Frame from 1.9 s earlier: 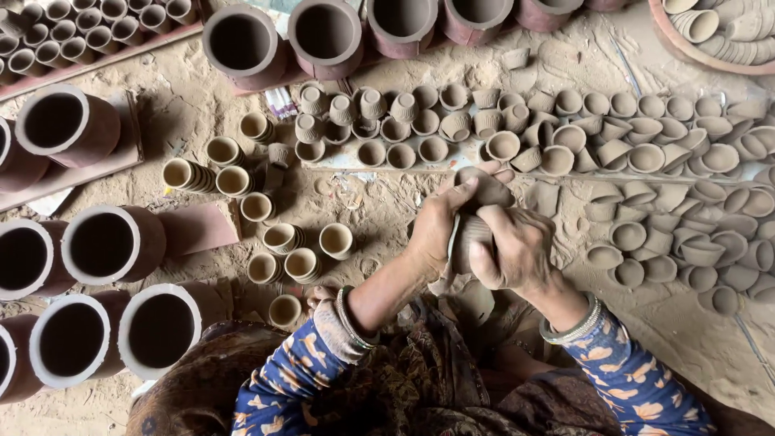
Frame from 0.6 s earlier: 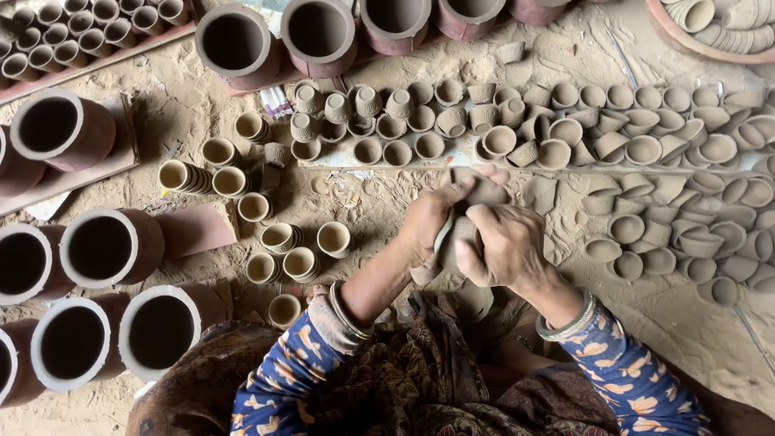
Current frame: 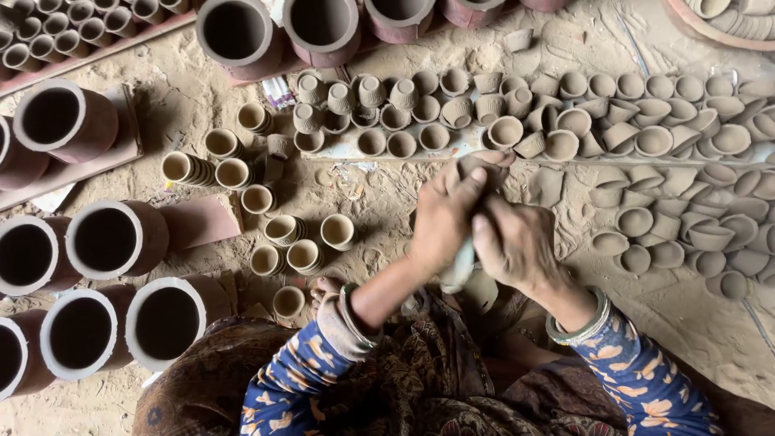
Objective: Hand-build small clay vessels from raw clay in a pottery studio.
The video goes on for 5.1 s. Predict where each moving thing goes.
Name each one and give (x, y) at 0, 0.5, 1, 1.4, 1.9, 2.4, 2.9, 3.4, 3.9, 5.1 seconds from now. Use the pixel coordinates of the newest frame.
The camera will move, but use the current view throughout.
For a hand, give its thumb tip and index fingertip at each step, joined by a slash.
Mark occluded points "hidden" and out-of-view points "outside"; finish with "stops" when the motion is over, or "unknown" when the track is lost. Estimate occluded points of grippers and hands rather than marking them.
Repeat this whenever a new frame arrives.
small ribbed clay bowl: (484, 228) (502, 233) (510, 221) (520, 203) (513, 145) (526, 160) (519, 169) (494, 196) (541, 200) (493, 200)
clay-coated sandpaper sheet: (466, 230) (478, 246) (428, 193) (456, 214) (456, 202) (469, 197) (480, 191) (464, 152) (449, 191) (429, 202)
left hand: (485, 177)/(502, 159) (510, 195)/(524, 161) (424, 163)/(441, 141) (476, 220)/(502, 172) (441, 173)/(449, 139) (461, 195)/(468, 150) (484, 201)/(485, 147) (449, 151)/(461, 119) (518, 240)/(550, 199) (477, 241)/(498, 212)
right hand: (479, 219)/(482, 220) (487, 221)/(482, 226) (533, 183)/(482, 194) (484, 218)/(496, 178) (532, 163)/(535, 107) (503, 192)/(547, 116) (500, 202)/(539, 129) (478, 240)/(509, 151) (570, 162)/(529, 164) (499, 163)/(484, 183)

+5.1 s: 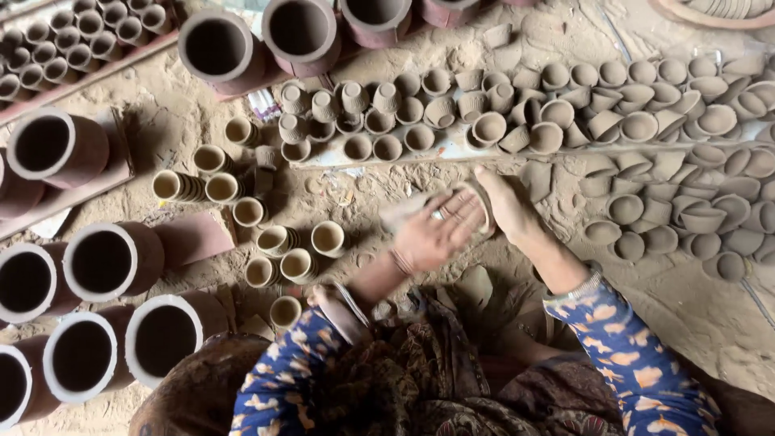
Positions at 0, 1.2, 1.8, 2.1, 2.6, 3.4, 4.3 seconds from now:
small ribbed clay bowl: (480, 206) (472, 220) (485, 202) (479, 222) (515, 208) (483, 213) (520, 201)
clay-coated sandpaper sheet: (418, 212) (418, 225) (463, 228) (429, 236) (482, 232) (445, 235) (471, 214)
left hand: (467, 247)/(485, 217) (471, 255)/(486, 225) (492, 240)/(495, 198) (473, 249)/(478, 217) (499, 246)/(510, 218) (487, 255)/(487, 213) (490, 247)/(504, 200)
right hand: (483, 170)/(470, 190) (481, 178)/(467, 197) (496, 175)/(478, 177) (480, 188)/(465, 206) (540, 192)/(506, 173) (492, 178)/(479, 198) (522, 164)/(484, 160)

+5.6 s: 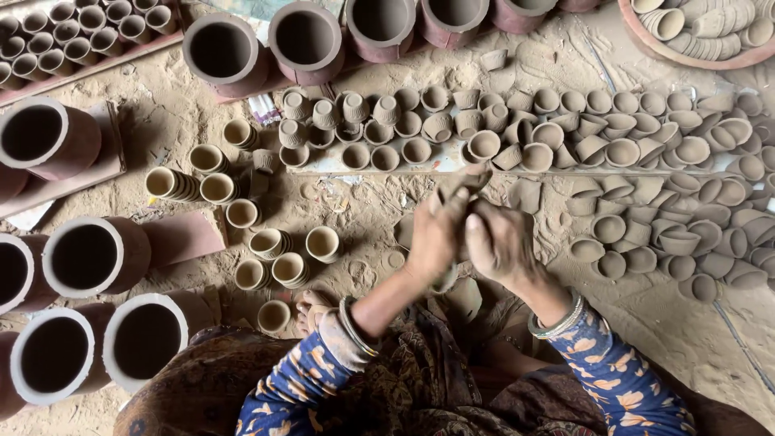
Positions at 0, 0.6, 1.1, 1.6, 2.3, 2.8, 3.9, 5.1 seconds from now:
small ribbed clay bowl: (470, 228) (483, 232) (489, 228) (497, 223) (521, 201) (505, 203) (483, 202) (502, 207)
clay-coated sandpaper sheet: (459, 212) (471, 223) (490, 230) (447, 216) (419, 175) (429, 166) (453, 227) (488, 235)
left hand: (468, 193)/(482, 167) (477, 204)/(497, 172) (484, 209)/(500, 167) (447, 182)/(466, 175) (423, 182)/(425, 135) (445, 169)/(431, 122) (498, 236)/(489, 200) (506, 243)/(512, 225)
right hand: (475, 217)/(469, 219) (459, 221)/(458, 206) (465, 215)/(455, 188) (533, 197)/(481, 192) (551, 164)/(497, 180) (533, 169)/(492, 175) (502, 176)/(478, 179) (533, 179)/(502, 178)

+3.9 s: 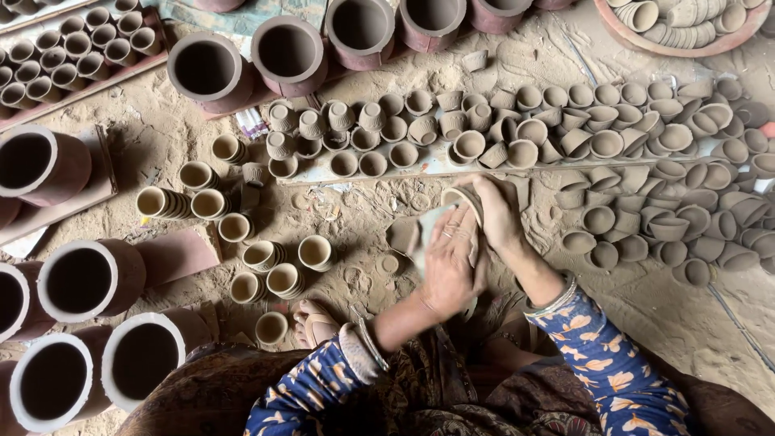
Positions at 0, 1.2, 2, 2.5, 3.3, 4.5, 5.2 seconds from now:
small ribbed clay bowl: (466, 206) (484, 210) (480, 211) (524, 187) (499, 174) (495, 202) (504, 192)
clay-coated sandpaper sheet: (436, 233) (472, 238) (421, 213) (411, 198) (392, 166) (480, 228) (437, 212)
left hand: (480, 238)/(468, 204) (490, 244)/(494, 227) (468, 239)/(482, 213) (411, 182)/(416, 167) (397, 174)/(398, 147) (483, 253)/(497, 219) (429, 206)/(439, 184)
right hand: (482, 179)/(460, 184) (511, 180)/(482, 182) (489, 175)/(479, 193) (515, 177)/(530, 159) (532, 143)/(493, 158) (503, 174)/(485, 183) (525, 158)/(494, 166)

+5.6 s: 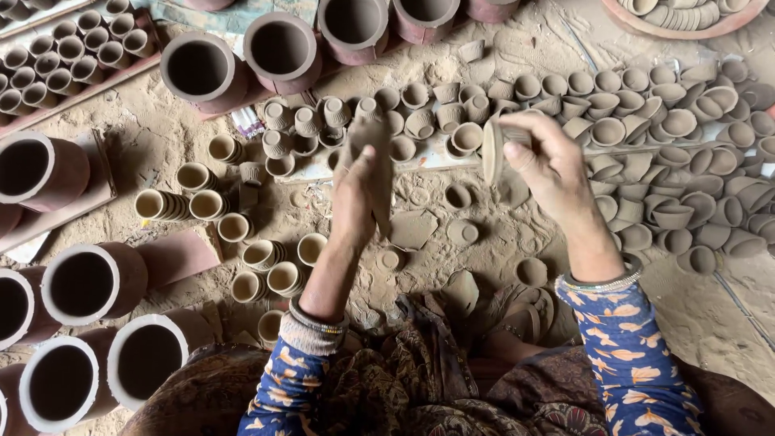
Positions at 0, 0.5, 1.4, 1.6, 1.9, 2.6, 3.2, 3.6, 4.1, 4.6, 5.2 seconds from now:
small ribbed clay bowl: (501, 150) (442, 176) (478, 172) (492, 192) (482, 183) (518, 169) (507, 170) (502, 176) (517, 174) (534, 178) (529, 180)
clay-coated sandpaper sheet: (373, 170) (419, 185) (397, 171) (387, 170) (395, 175) (408, 178) (412, 177) (410, 173) (416, 167) (425, 170) (431, 176)
left hand: (373, 151)/(364, 120) (378, 154)/(379, 132) (373, 155)/(388, 141) (366, 154)/(383, 134) (369, 158)/(391, 144) (383, 161)/(402, 149) (392, 166)/(413, 151) (401, 167)/(417, 138) (418, 174)/(424, 143) (431, 182)/(432, 147) (439, 188)/(435, 148)
right hand: (506, 145)/(500, 127) (443, 181)/(446, 158) (509, 148)/(473, 151) (514, 144)/(467, 168) (514, 138)/(468, 156) (547, 129)/(488, 156) (540, 134)/(493, 140) (532, 154)/(490, 146) (553, 142)/(503, 143) (573, 143)/(518, 155) (568, 153)/(517, 152)

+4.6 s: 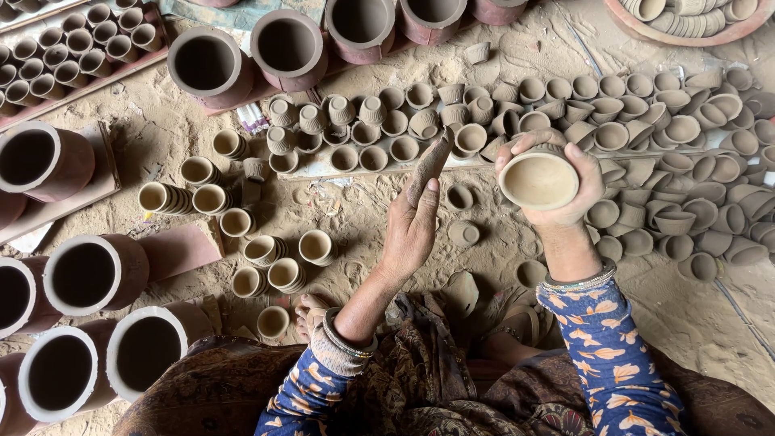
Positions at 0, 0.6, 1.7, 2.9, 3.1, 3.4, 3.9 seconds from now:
small ribbed clay bowl: (539, 179) (534, 181) (508, 189) (515, 185) (518, 183) (497, 195) (489, 197)
clay-coated sandpaper sheet: (430, 170) (436, 175) (434, 222) (411, 179) (424, 194) (442, 232) (446, 233)
left hand: (435, 182)/(437, 147) (444, 187)/(441, 147) (495, 245)/(516, 204) (413, 198)/(431, 146) (462, 222)/(489, 182) (482, 249)/(500, 221) (485, 243)/(500, 218)
right hand: (578, 145)/(522, 156) (573, 155)/(522, 153) (536, 167)/(489, 169) (551, 155)/(504, 156) (550, 151)/(507, 153) (521, 167)/(488, 169) (510, 166)/(482, 170)

